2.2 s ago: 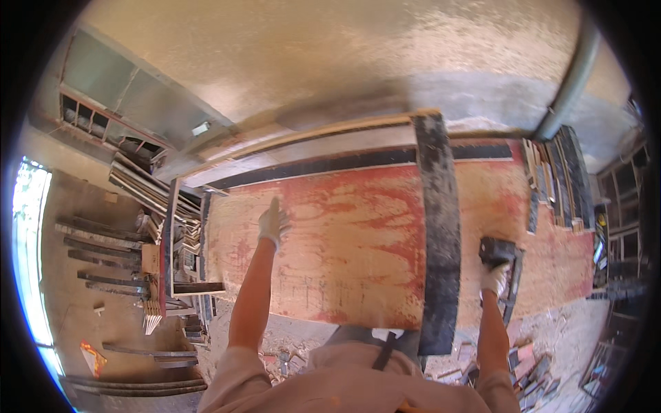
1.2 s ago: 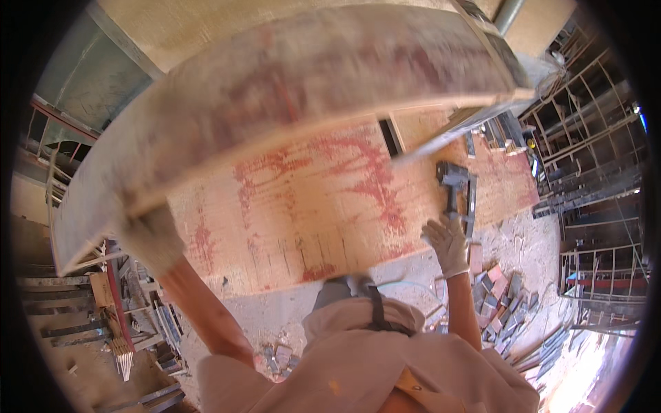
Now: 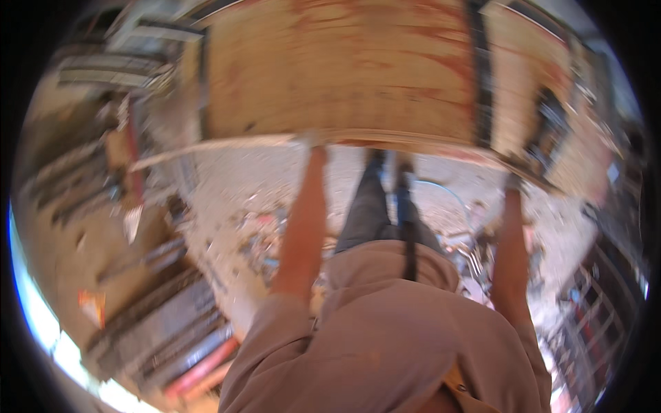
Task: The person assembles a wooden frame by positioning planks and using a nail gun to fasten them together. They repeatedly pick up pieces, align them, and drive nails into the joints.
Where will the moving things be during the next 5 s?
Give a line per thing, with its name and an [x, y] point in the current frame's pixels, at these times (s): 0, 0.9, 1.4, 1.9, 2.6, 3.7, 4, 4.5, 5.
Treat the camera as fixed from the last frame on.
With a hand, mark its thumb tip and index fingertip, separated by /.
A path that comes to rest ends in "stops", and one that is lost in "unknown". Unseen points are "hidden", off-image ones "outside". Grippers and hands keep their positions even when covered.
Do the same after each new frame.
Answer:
large wooden frame: [356, 139] [297, 138] [282, 132] [318, 109] [358, 138] stops
pale red wood block: hidden hidden hidden hidden [259, 257] [278, 245] [262, 230] [250, 243] [201, 229]
red wood block: hidden hidden hidden [265, 215] [265, 215] [265, 215] [265, 215] [254, 236] [210, 227]
left hand: [316, 128]/[309, 126] [177, 140]/[154, 162] [176, 138]/[167, 137] [221, 173]/[211, 174] [271, 255]/[270, 254] [263, 262]/[266, 261] [262, 259]/[266, 257] [261, 254]/[271, 253] [215, 227]/[216, 221]
right hand: [513, 153]/[512, 148] [338, 144]/[356, 117] [319, 135]/[337, 126] [321, 123]/[339, 105] [280, 231]/[279, 232] [293, 235]/[293, 234] [279, 223]/[278, 218] [268, 241]/[269, 233] [230, 237]/[232, 226]

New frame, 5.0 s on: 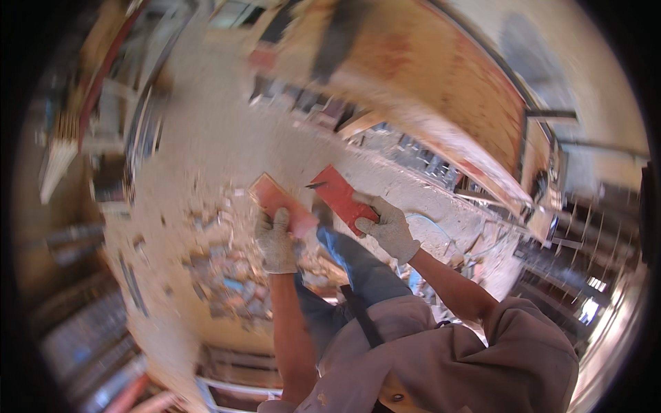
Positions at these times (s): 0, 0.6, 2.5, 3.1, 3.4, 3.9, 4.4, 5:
black nail gun: [541, 189] [541, 189] [522, 239] [513, 225] [512, 223] [509, 223] [506, 221] [489, 232]
pale red wood block: [280, 203] [390, 63] stops
red wood block: [343, 199] [530, 178] [510, 184] [508, 181] [507, 180] [506, 178] [502, 180] hidden
left hand: [283, 210]/[279, 200] [522, 172]/[531, 138] [508, 189]/[505, 178] [506, 185]/[506, 175] [505, 184]/[506, 174] [504, 184]/[505, 172] [498, 180]/[495, 168] [386, 62]/[391, 51]
right hand: [357, 227]/[356, 209] [519, 201]/[527, 197] [512, 239]/[511, 244] [505, 222]/[503, 228] [505, 220]/[502, 227] [501, 220]/[500, 227] [497, 220]/[496, 227] [478, 240]/[473, 249]

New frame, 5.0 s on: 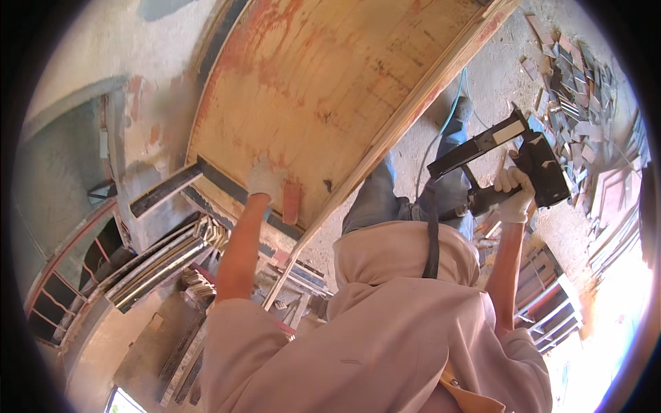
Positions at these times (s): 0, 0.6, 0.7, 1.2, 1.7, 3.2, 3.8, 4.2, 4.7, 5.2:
black nail gun: [514, 167] [431, 260] [417, 274] [364, 275] [344, 262] [341, 263] [400, 291] [445, 286] [403, 55] [374, 36]
pale red wood block: [291, 202] [297, 206] [303, 222] [301, 217] [299, 215] [296, 212] hidden hidden hidden hidden
left hand: [287, 169]/[272, 153] [302, 212]/[299, 198] [305, 228]/[305, 210] [303, 225]/[303, 208] [299, 222]/[301, 208] [296, 235]/[278, 224] [297, 239]/[284, 228] [332, 203]/[312, 188] [363, 174]/[352, 168] [410, 276]/[416, 276]
right hand: [518, 166]/[519, 183] [438, 247]/[432, 247] [421, 259]/[422, 271] [360, 273]/[363, 283] [340, 262]/[344, 272] [334, 268]/[336, 275] [395, 286]/[396, 277] [435, 282]/[441, 278] [425, 74]/[425, 64] [399, 46]/[399, 40]

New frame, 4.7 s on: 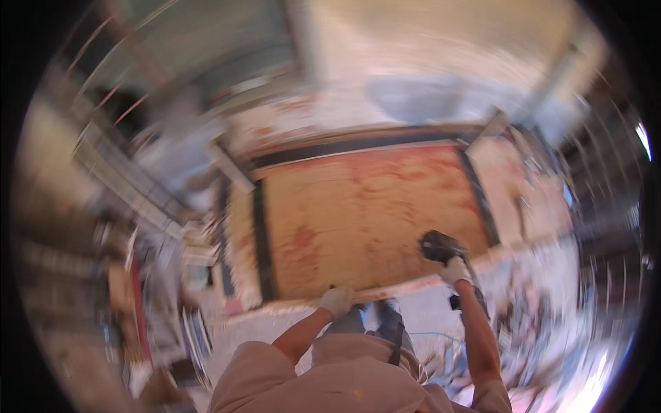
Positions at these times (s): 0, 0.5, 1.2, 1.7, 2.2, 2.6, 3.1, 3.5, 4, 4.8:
black nail gun: [444, 253] [422, 230] [407, 253] stops
long dark purplish plank: hidden [67, 320] [67, 320] [67, 320] [52, 296] hidden [43, 224] [158, 246] [239, 250] hidden
left hand: [357, 303]/[350, 295] [326, 397]/[326, 401] [208, 365]/[211, 367] [92, 320]/[94, 322] [68, 299]/[73, 302] [48, 302]/[50, 298] [52, 246]/[58, 255] [135, 284]/[139, 281] [172, 260]/[176, 252] [82, 324]/[83, 336]
right hand: [443, 270]/[445, 265] [428, 247]/[430, 244] [305, 313]/[314, 305] [163, 295]/[168, 289] [147, 278]/[154, 272] [139, 276]/[146, 271] [92, 289]/[97, 278] [154, 257]/[157, 256] [196, 275]/[200, 270] [210, 294]/[215, 289]

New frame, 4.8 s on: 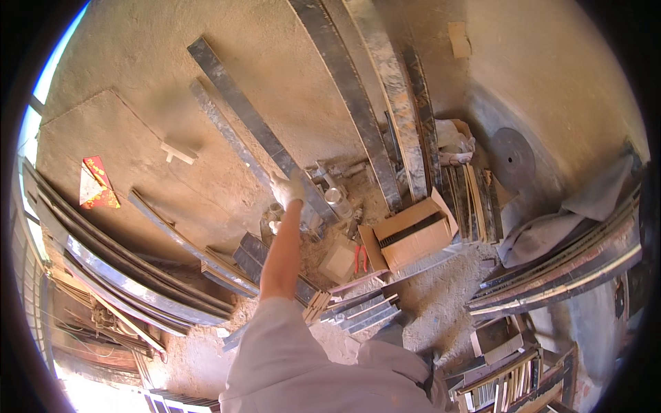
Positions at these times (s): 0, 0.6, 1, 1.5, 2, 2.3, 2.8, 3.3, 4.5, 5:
long dark gray plank: [262, 134] [243, 113] [490, 84] hidden outside outside hidden hidden hidden hidden
left hand: [297, 169]/[274, 173] [235, 121]/[253, 124] [456, 133]/[478, 166] outside outside [529, 394]/[522, 399] outside outside/[448, 412] outside outside
right hand: [457, 394]/[461, 392] [458, 390]/[466, 385] [450, 312]/[462, 304] outside outside outside [342, 352]/[345, 341] [316, 403]/[322, 398] [301, 409]/[301, 407] [307, 403]/[306, 403]

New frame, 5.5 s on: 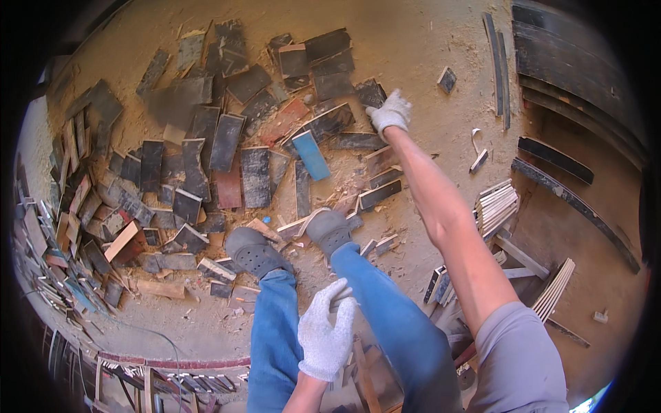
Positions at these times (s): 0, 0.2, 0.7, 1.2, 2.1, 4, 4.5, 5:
black wood block with pale markings: [373, 97] [362, 109] [286, 289] [266, 299] [228, 335] hidden outside hidden
dark plywood offcuts: hidden hidden hidden hidden [238, 284] outside outside outside
left hand: [349, 303]/[340, 284] [348, 297]/[320, 273] [294, 279]/[289, 271] [282, 287]/[281, 275] [251, 307]/[253, 288] outside outside outside
right hand: [368, 107]/[386, 103] [363, 129]/[379, 118] [287, 147]/[283, 137] [290, 118]/[273, 104] [269, 187]/[259, 167] unknown

